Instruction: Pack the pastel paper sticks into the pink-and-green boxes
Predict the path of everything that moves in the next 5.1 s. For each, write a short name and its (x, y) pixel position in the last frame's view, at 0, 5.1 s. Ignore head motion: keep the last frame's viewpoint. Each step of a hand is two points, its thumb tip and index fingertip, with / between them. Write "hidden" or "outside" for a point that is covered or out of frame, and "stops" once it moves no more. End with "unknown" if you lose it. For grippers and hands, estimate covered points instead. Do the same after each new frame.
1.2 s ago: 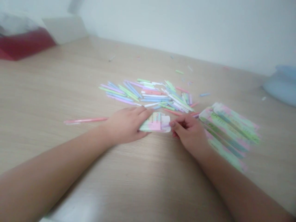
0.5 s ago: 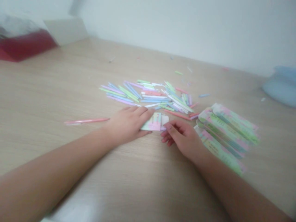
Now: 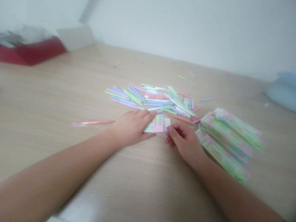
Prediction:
pink-and-green box: (151, 125) outside
left hand: (153, 133)/(156, 113) outside
right hand: (166, 127)/(167, 131) (161, 138)/(164, 127)

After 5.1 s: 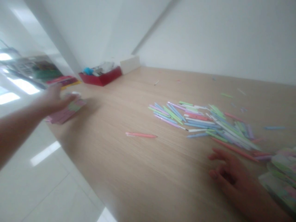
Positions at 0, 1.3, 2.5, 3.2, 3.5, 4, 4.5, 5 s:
pink-and-green box: (67, 101) (91, 103) stops
bunch of pastel sticks: hidden (168, 122) (196, 145) (204, 157) (193, 157) (195, 166) (194, 157) (192, 151)
left hand: (80, 94)/(69, 88) (164, 125)/(164, 117) (180, 139)/(181, 131) (193, 157)/(191, 152) (192, 158)/(184, 154) (193, 168)/(183, 160) (185, 156)/(189, 153) (184, 152)/(194, 145)
right hand: (209, 169)/(211, 156) (206, 169)/(205, 154) (214, 158)/(210, 157) (209, 166)/(210, 155) (211, 164)/(205, 162) (206, 131)/(203, 133) (176, 112)/(174, 112) (173, 118)/(173, 118)

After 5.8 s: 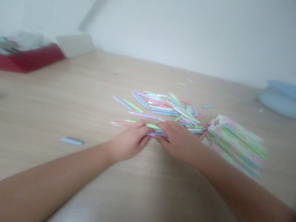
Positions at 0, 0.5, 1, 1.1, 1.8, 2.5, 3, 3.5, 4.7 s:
pink-and-green box: (229, 158) (229, 158) (229, 158) (229, 158) (229, 158) (229, 158) (229, 158) (229, 158) (216, 154)
bunch of pastel sticks: (155, 131) (155, 133) (151, 130) (150, 131) (149, 130) (146, 135) (149, 137) (152, 133) (154, 132)
short blue stick: (72, 141) (72, 141) (72, 141) (48, 183) (112, 100) (108, 102) stops
coral pink stick: (126, 125) (126, 125) (126, 125) (126, 125) (126, 125) (139, 120) (152, 130) (155, 127) hidden
left hand: (150, 136)/(154, 135) (150, 141)/(153, 141) (72, 170)/(81, 136) (60, 177)/(69, 145) (116, 104)/(111, 95) (129, 122)/(126, 123) (147, 129)/(148, 127) (148, 140)/(155, 126) (147, 138)/(149, 133)
right hand: (155, 135)/(156, 129) (155, 136)/(156, 136) (156, 135)/(158, 134) (156, 135)/(158, 135) (155, 135)/(157, 136) (155, 136)/(152, 135) (149, 143)/(149, 122) (153, 153)/(157, 126) (221, 165)/(221, 150)

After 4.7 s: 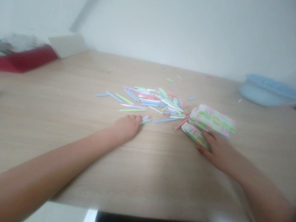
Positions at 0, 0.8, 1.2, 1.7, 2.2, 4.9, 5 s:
pink-and-green box: (197, 136) (158, 132) (158, 140) (158, 140) (156, 138) (138, 93) (142, 109)
bunch of pastel sticks: (143, 120) (130, 99) (137, 110) (135, 110) (128, 103) (150, 144) (154, 148)
coral pink stick: hidden (128, 88) (142, 103) (140, 102) (135, 96) (151, 138) (155, 143)
left hand: (137, 125)/(140, 122) (142, 89)/(140, 92) (151, 108)/(148, 107) (154, 109)/(147, 103) (147, 97)/(140, 93) (138, 93)/(142, 98) (140, 101)/(137, 108)
right hand: (199, 143)/(201, 133) (158, 144)/(158, 125) (157, 150)/(158, 130) (156, 151)/(159, 129) (154, 151)/(158, 128) (158, 157)/(158, 158) (168, 160)/(165, 161)

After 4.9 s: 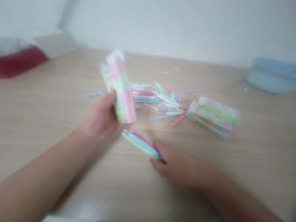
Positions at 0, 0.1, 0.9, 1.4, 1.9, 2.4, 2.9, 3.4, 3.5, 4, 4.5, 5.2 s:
pink-and-green box: (119, 89) (130, 108) (147, 127) (148, 130) (146, 128) (146, 129) (147, 131) (147, 132) (148, 132) (147, 132) (149, 130) (151, 128)
bunch of pastel sticks: (143, 144) (148, 149) (173, 134) (172, 134) (173, 132) (169, 132) (167, 133) (167, 134) (167, 135) (165, 137) (168, 133) (164, 130)
coral pink stick: (143, 138) (148, 144) (173, 131) (172, 131) (172, 129) (170, 130) (167, 131) (167, 132) (167, 133) (164, 133) (168, 128) hidden
left hand: (122, 90)/(129, 95) (128, 98)/(127, 106) (147, 136)/(148, 120) (148, 141)/(151, 122) (147, 138)/(149, 120) (146, 139)/(150, 122) (147, 141)/(151, 122) (146, 142)/(151, 123) (147, 142)/(152, 123) (148, 142)/(152, 123) (150, 142)/(154, 121) (151, 143)/(153, 118)
right hand: (152, 159)/(152, 160) (162, 162)/(160, 162) (185, 144)/(184, 144) (188, 143)/(185, 143) (187, 139)/(186, 139) (187, 135)/(180, 135) (182, 137)/(176, 133) (183, 138)/(175, 131) (184, 137)/(176, 131) (166, 143)/(161, 124) (181, 117)/(175, 114) (170, 124)/(166, 122)

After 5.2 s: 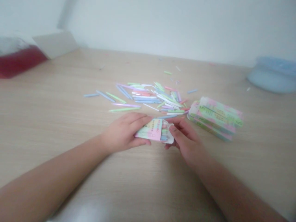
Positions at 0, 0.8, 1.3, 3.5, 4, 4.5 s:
pink-and-green box: (150, 130) (152, 134) (152, 135) outside outside hidden
pink-and-green box: (212, 120) (212, 120) (212, 120) (212, 120) (205, 116) hidden
light green stick: (124, 110) (124, 110) (124, 110) (124, 110) (130, 108) (135, 107)
left hand: (150, 145)/(153, 120) (150, 149)/(155, 122) (151, 150)/(155, 123) (30, 109)/(15, 95) (130, 110)/(131, 105) (130, 113)/(127, 109)
right hand: (170, 126)/(166, 124) (159, 138)/(158, 135) (159, 139)/(156, 141) (156, 137)/(154, 135) (205, 123)/(211, 112) unknown

